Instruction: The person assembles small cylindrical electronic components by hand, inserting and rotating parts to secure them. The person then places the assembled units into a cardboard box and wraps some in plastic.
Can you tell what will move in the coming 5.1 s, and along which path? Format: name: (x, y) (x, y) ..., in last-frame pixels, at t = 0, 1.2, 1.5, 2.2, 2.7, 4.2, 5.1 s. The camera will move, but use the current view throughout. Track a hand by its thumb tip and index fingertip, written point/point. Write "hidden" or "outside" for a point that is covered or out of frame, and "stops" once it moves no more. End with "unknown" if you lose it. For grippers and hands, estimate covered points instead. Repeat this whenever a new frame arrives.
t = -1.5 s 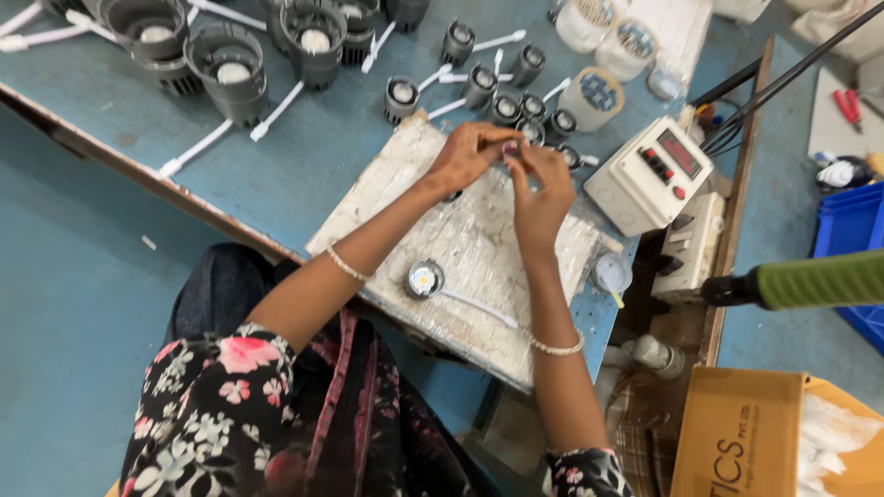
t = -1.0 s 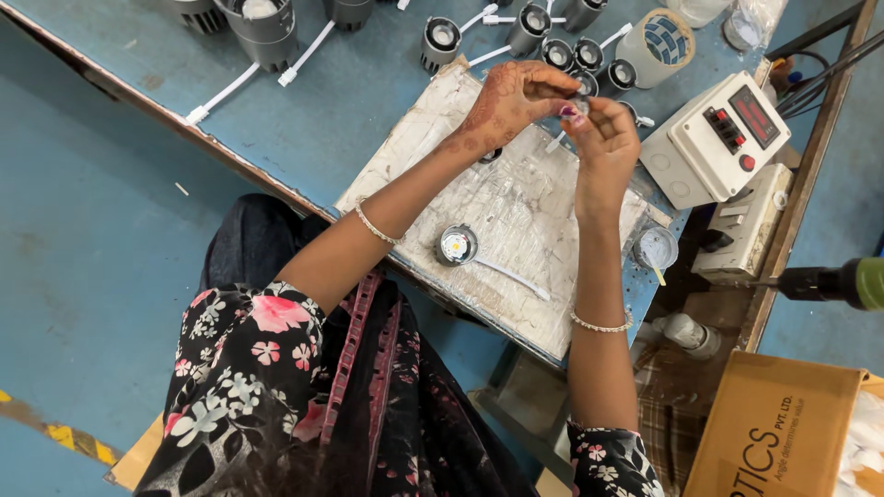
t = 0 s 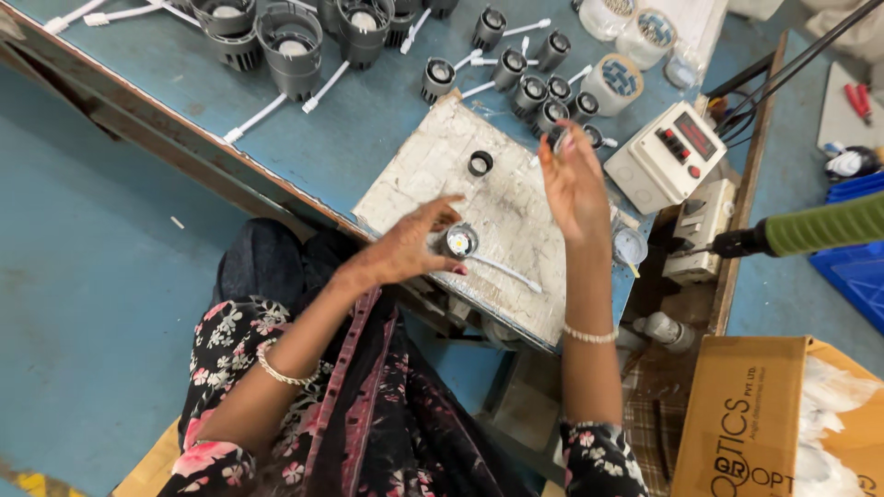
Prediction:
small grey cylindrical LED housing with white cable: (457, 243) (476, 249) (479, 252) (478, 250) stops
small clear round lens: (559, 138) (496, 244) (485, 245) (479, 241) stops
black plastic retaining ring: (481, 163) (481, 163) (481, 163) (481, 163) (481, 163) (481, 163) (489, 228)
left hand: (468, 273)/(464, 194) (479, 269)/(484, 229) (484, 265)/(480, 227) (487, 263)/(475, 228) stops
right hand: (571, 140)/(561, 122) (499, 258)/(509, 236) (480, 255)/(495, 238) (478, 250)/(486, 236) (480, 250)/(485, 235) (495, 178)/(502, 160) (494, 242)/(494, 231)

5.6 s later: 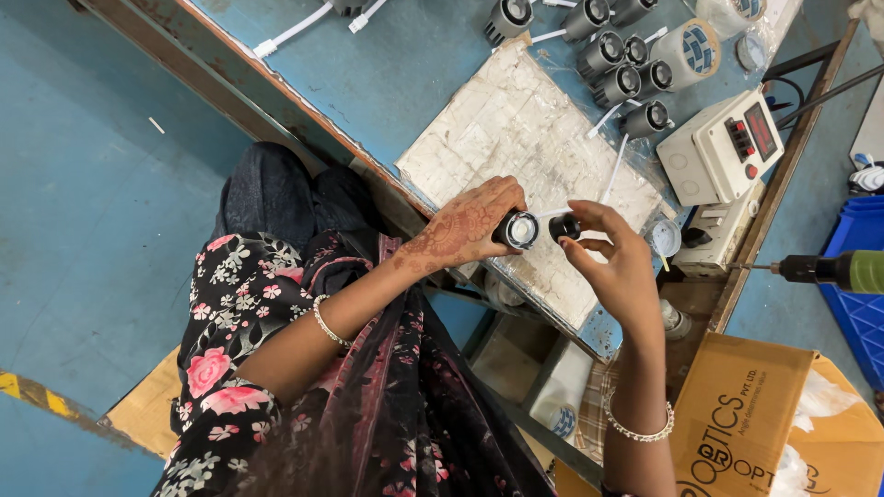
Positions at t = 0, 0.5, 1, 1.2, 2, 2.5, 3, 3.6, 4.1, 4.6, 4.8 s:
black plastic retaining ring: (564, 228) (528, 234) (528, 234) (526, 233) (527, 235) (528, 238) (527, 236) (527, 239) (526, 242) stops
left hand: (520, 252)/(517, 214) (523, 252)/(515, 212) (524, 252)/(517, 214) (517, 259)/(522, 214) (514, 259)/(528, 219) (508, 258)/(524, 225) stops
right hand: (564, 240)/(569, 203) (527, 249)/(534, 213) (520, 246)/(537, 225) (520, 246)/(537, 222) (519, 257)/(536, 214) (524, 257)/(537, 224) (522, 257)/(534, 222) (517, 256)/(539, 234) (522, 261)/(533, 231) (520, 260)/(530, 232) (523, 263)/(525, 231)

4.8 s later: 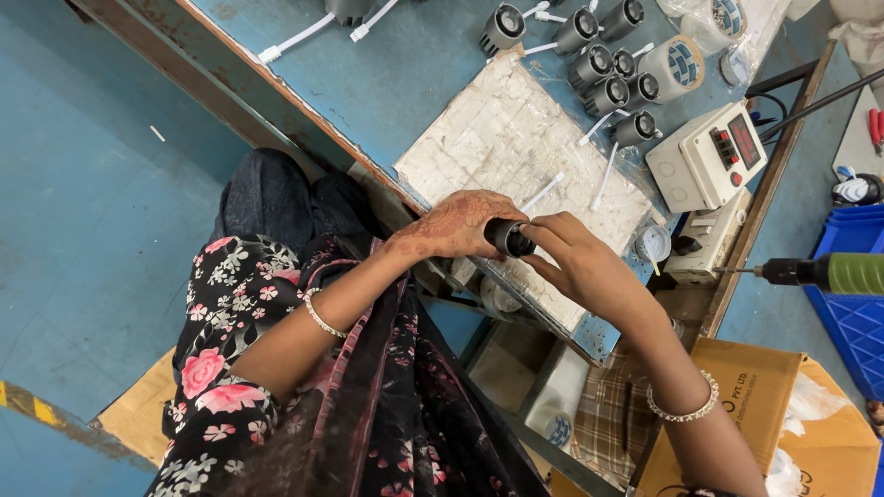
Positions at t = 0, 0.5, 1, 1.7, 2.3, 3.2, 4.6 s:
right hand: (522, 262)/(524, 231) (519, 258)/(531, 231) (525, 266)/(529, 232) (513, 259)/(535, 239) (517, 256)/(537, 233) (508, 259)/(519, 224) (503, 237)/(531, 241)

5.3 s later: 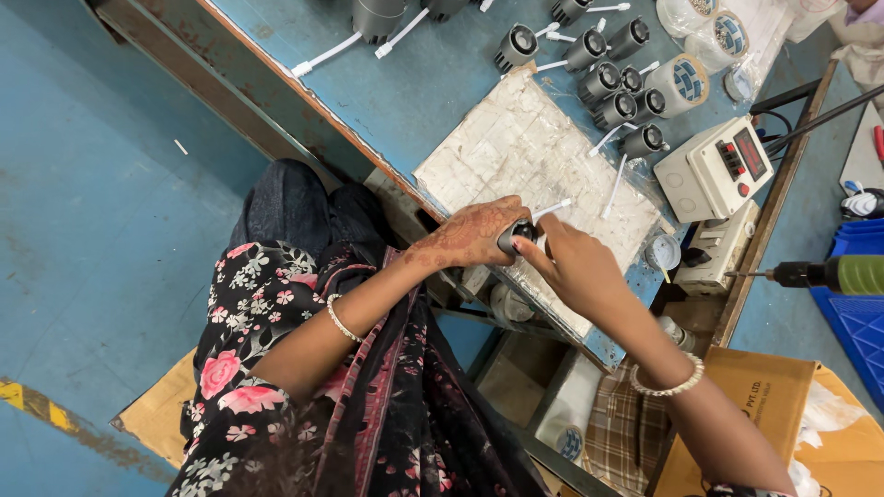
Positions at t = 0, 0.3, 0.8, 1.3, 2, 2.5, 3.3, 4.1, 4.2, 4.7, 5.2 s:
right hand: (519, 244)/(544, 247) (516, 255)/(533, 234) (525, 262)/(535, 229) (519, 250)/(543, 246) (515, 262)/(537, 235) (515, 238)/(536, 239) (522, 262)/(535, 229) (524, 264)/(539, 234) (525, 260)/(541, 233) (529, 254)/(546, 235) (516, 239)/(544, 261)

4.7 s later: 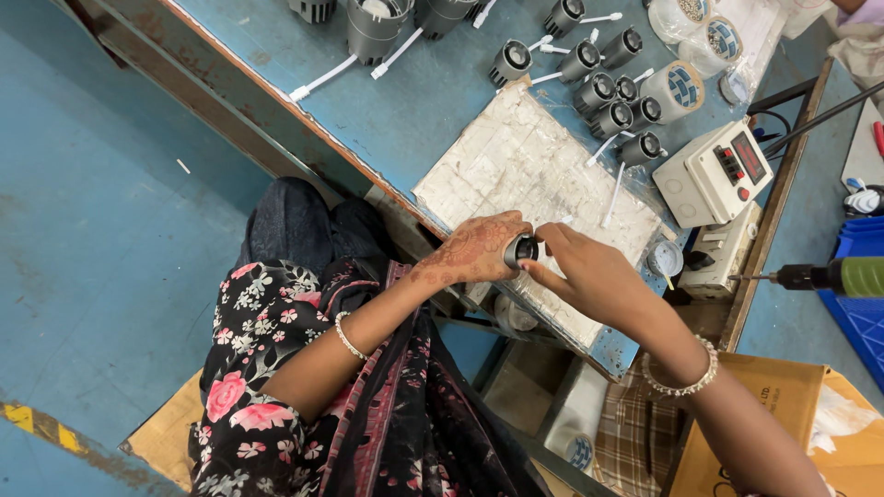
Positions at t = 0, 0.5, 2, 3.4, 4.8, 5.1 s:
right hand: (528, 267)/(544, 247) (515, 251)/(544, 272) (518, 245)/(535, 270) (512, 263)/(541, 276) (516, 248)/(537, 278) (520, 277)/(526, 237)

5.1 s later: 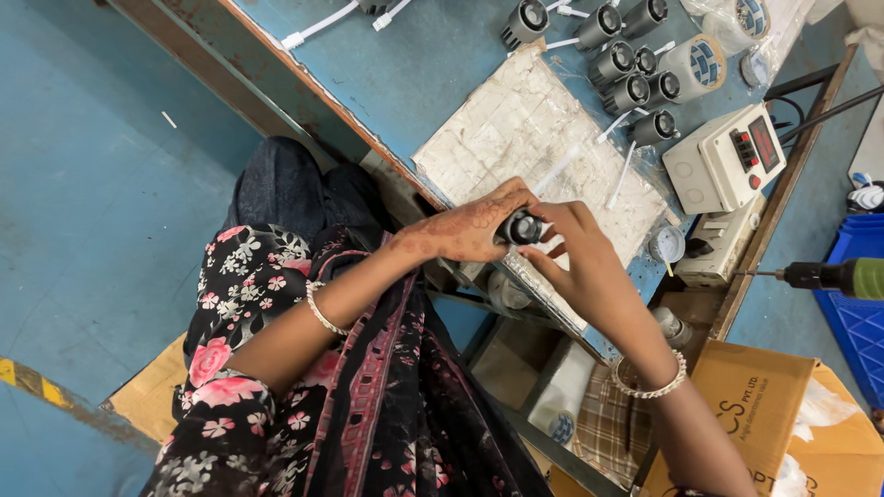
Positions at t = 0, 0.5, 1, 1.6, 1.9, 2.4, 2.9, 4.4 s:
small grey cylindrical LED housing with white cable: (515, 228) (518, 235) (528, 233) (528, 239) (528, 240) (525, 239) (524, 233) (509, 240)
black plastic retaining ring: (525, 228) (519, 238) (535, 234) (535, 241) (536, 241) (533, 240) (533, 242) (542, 243)
left hand: (514, 247)/(536, 214) (523, 257)/(544, 205) (523, 256)/(534, 212) (521, 258)/(534, 216) (521, 256)/(536, 216) (520, 259)/(539, 220) (494, 258)/(537, 174) (512, 268)/(522, 239)
right hand: (524, 254)/(533, 212) (517, 256)/(550, 223) (530, 241)/(558, 232) (535, 253)/(556, 235) (534, 249)/(555, 241) (531, 252)/(557, 236) (522, 258)/(546, 231) (532, 266)/(550, 231)

